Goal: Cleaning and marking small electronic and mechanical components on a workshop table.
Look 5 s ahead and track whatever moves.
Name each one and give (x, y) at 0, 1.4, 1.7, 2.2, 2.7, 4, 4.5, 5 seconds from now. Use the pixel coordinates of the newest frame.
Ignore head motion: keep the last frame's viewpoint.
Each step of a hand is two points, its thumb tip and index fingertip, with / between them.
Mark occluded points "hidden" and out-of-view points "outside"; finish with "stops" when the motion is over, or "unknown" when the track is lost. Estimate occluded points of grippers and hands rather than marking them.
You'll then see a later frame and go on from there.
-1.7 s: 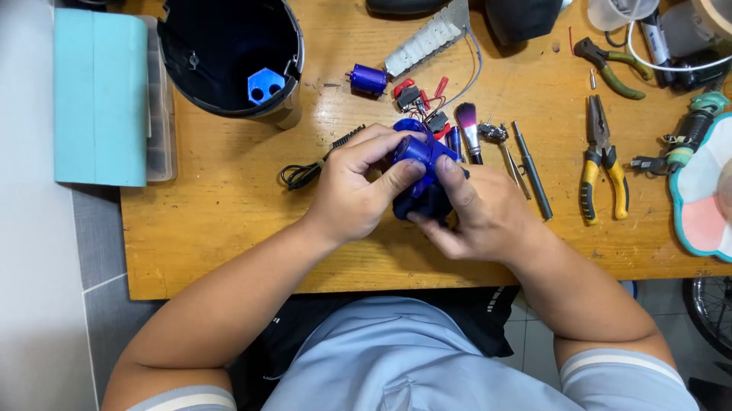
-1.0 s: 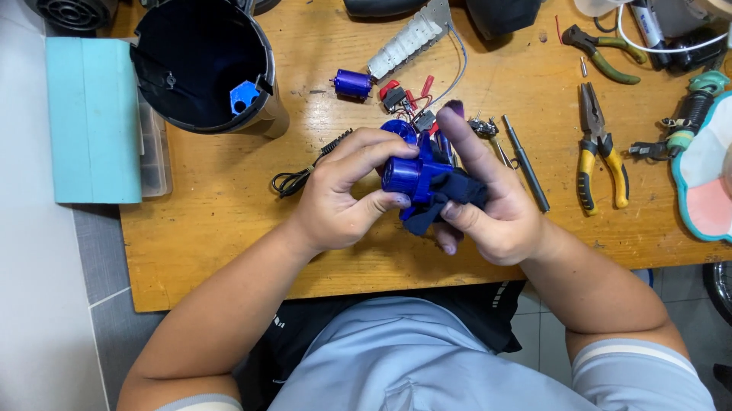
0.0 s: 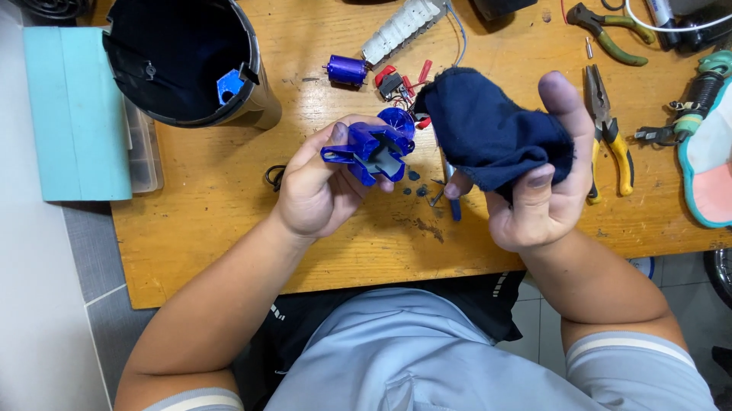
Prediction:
blue plastic motor mount: (368, 152) (408, 181) (410, 185) (409, 198) (411, 191) (408, 210) (401, 206) (402, 199)
navy cloth: (494, 131) (436, 163) (432, 181) (440, 195) (446, 209) (509, 89) (520, 99) (520, 99)
left hand: (345, 132)/(386, 126) (407, 153)/(387, 189) (408, 159)/(384, 198) (420, 192)/(382, 199) (409, 214)/(389, 189) (387, 223)/(399, 194) (385, 220)/(398, 191) (383, 213)/(393, 178)
right hand: (538, 174)/(551, 86) (422, 219)/(420, 160) (424, 217)/(410, 166) (419, 229)/(412, 161) (425, 224)/(416, 146) (458, 98)/(486, 54) (406, 145)/(414, 88) (449, 108)/(445, 81)

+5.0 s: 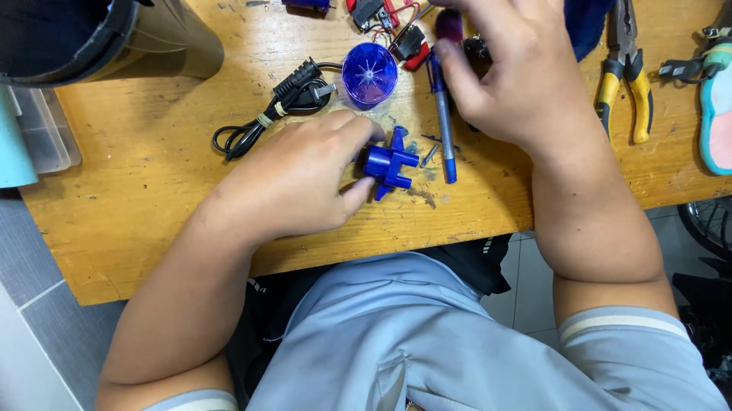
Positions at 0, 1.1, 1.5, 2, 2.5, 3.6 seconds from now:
blue plastic motor mount: (389, 164) (389, 163) (389, 163) (389, 163) (389, 163) (394, 110)
pink-tipped makeup brush: (450, 29) (450, 29) (450, 29) (450, 29) (460, 57) (541, 54)
red and black switch: (412, 47) (397, 64) (353, 46) (334, 38) hidden hidden
red and black switch: (365, 9) (369, 36) (370, 20) (360, 15) stops
left hand: (367, 182)/(377, 137) (389, 95)/(385, 44) (350, 69)/(345, 39) (329, 57)/(322, 11) (340, 81)/(349, 36) (390, 133)/(390, 77)
right hand: (447, 42)/(443, 2) (403, 71)/(402, 47) (446, 47)/(449, 35) (480, 26)/(494, 16) (464, 89)/(482, 61) (514, 74)/(513, 57)

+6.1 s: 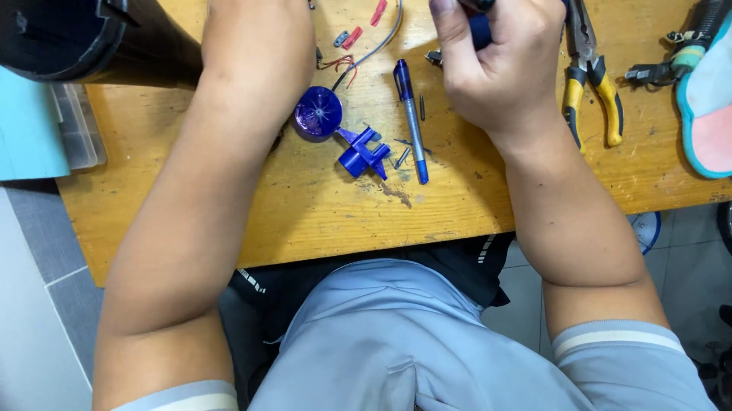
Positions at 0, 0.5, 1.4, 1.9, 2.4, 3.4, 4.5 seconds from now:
blue plastic motor mount: (363, 153) (363, 153) (363, 153) (363, 153) (363, 153) (370, 184) (359, 196)
pink-tipped makeup brush: (478, 5) (425, 7) (388, 58) (423, 79) (420, 85) (459, 191) (468, 188)
blue cylindrical motor: hidden (304, 9) (309, 44) (331, 93) (298, 135) (324, 167) (342, 193)
left hand: (267, 33)/(286, 38) (304, 23)/outside (275, 43)/(326, 63) (329, 115)/(331, 65) (315, 162)/(293, 126) (336, 191)/(320, 137) (342, 209)/(359, 171)
right hand: outside/(455, 10) (419, 18)/outside (380, 72)/(386, 50) (414, 68)/(415, 58) (366, 172)/(397, 116) (372, 205)/(386, 207) (375, 215)/(398, 207)

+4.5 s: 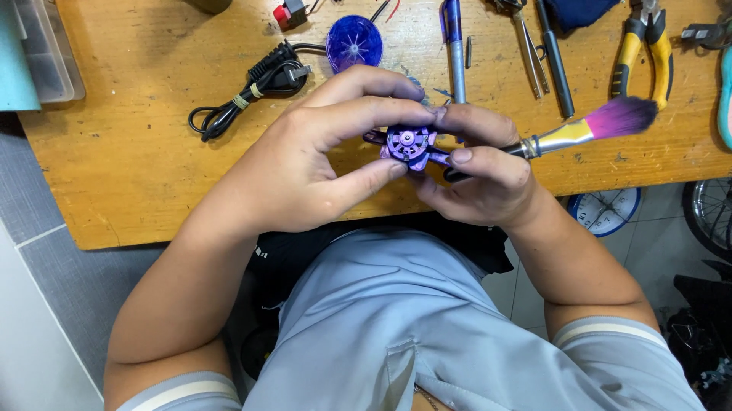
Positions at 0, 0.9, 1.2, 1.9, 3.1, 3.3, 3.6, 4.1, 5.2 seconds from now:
blue plastic motor mount: (412, 148) (420, 148) (413, 148) (408, 143) (406, 143) (404, 142) (404, 143) (401, 145) (394, 138)
pink-tipped makeup brush: (543, 143) (526, 100) (515, 100) (519, 109) (518, 112) (519, 113) (518, 115) (524, 126) (590, 84)
blue cylindrical motor: (407, 140) (419, 156) (413, 155) (410, 153) (410, 153) (409, 157) (407, 157) (402, 162) hidden
left hand: (400, 161)/(430, 115) (418, 172)/(428, 125) (414, 170)/(419, 131) (407, 158)/(407, 111) (407, 152)/(395, 107) (406, 156)/(393, 112) (405, 167)/(390, 132) (396, 171)/(389, 99) (356, 161)/(411, 111)
right hand: (417, 173)/(463, 161) (431, 172)/(472, 129) (424, 167)/(462, 127) (419, 166)/(457, 139) (418, 163)/(457, 141) (413, 161)/(455, 140) (415, 172)/(455, 142) (416, 154)/(448, 141) (517, 103)/(527, 85)

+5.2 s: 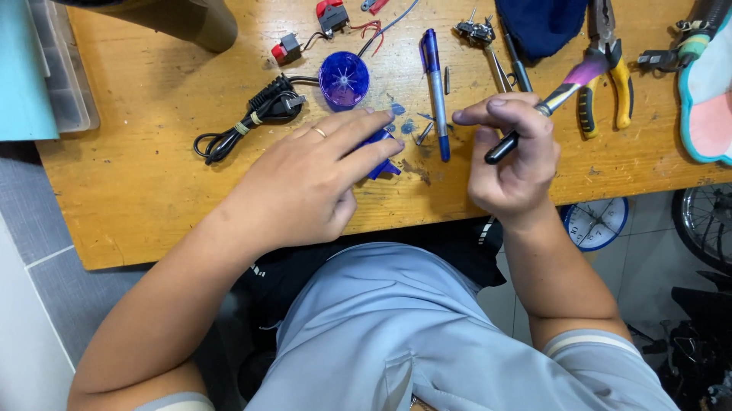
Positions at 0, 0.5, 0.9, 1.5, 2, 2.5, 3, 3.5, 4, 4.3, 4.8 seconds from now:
pink-tipped makeup brush: (547, 107) (457, 36) (449, 59) (443, 55) (450, 60) (469, 60) (445, 53) (459, 41) (426, 104) (434, 94) (426, 111)
round blue fan impeller: (343, 79) (360, 70) (361, 56) (374, 62) (377, 58) (377, 62) (371, 49) (380, 64) (376, 57) (373, 54) (378, 61)
left hand: (347, 180)/(395, 134) (363, 94)/(352, 41) (378, 92)/(360, 22) (381, 94)/(374, 17) (387, 90)/(375, 11) (391, 94)/(381, 14) (388, 76)/(367, 6) (397, 81)/(378, 14) (376, 74)/(373, 8) (377, 72)/(370, 8) (386, 77)/(378, 16)
right hand: (488, 125)/(494, 110) (462, 41)/(438, 27) (448, 64)/(429, 50) (437, 86)/(419, 60) (439, 89)/(432, 59) (449, 76)/(451, 58) (424, 84)/(426, 56) (453, 55)/(441, 29) (421, 115)/(405, 89) (428, 111)/(409, 86) (419, 124)/(403, 98)

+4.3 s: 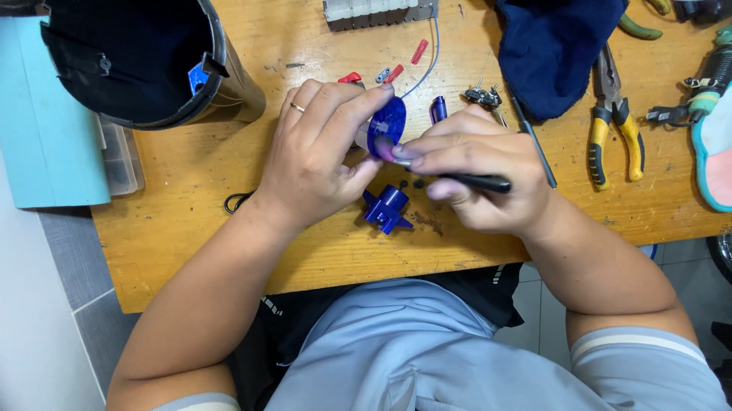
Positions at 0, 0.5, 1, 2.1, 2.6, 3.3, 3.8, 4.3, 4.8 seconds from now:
pink-tipped makeup brush: (440, 171) (433, 186) (439, 174) (468, 132) (474, 115) (455, 160) (500, 120) (456, 147) (463, 156)
left hand: (389, 141)/(382, 92) (397, 146)/(389, 99) (390, 149)/(388, 98) (407, 142)/(386, 87) (405, 151)/(391, 85) (395, 164)/(382, 90) (403, 163)/(389, 90) (397, 157)/(381, 98) (397, 159)/(383, 101)
right hand: (435, 188)/(417, 161) (426, 200)/(412, 172) (431, 203)/(415, 169) (454, 156)/(440, 134) (465, 127)/(453, 115) (445, 174)/(430, 153) (509, 138)/(482, 117) (444, 168)/(436, 143) (451, 169)/(440, 143)

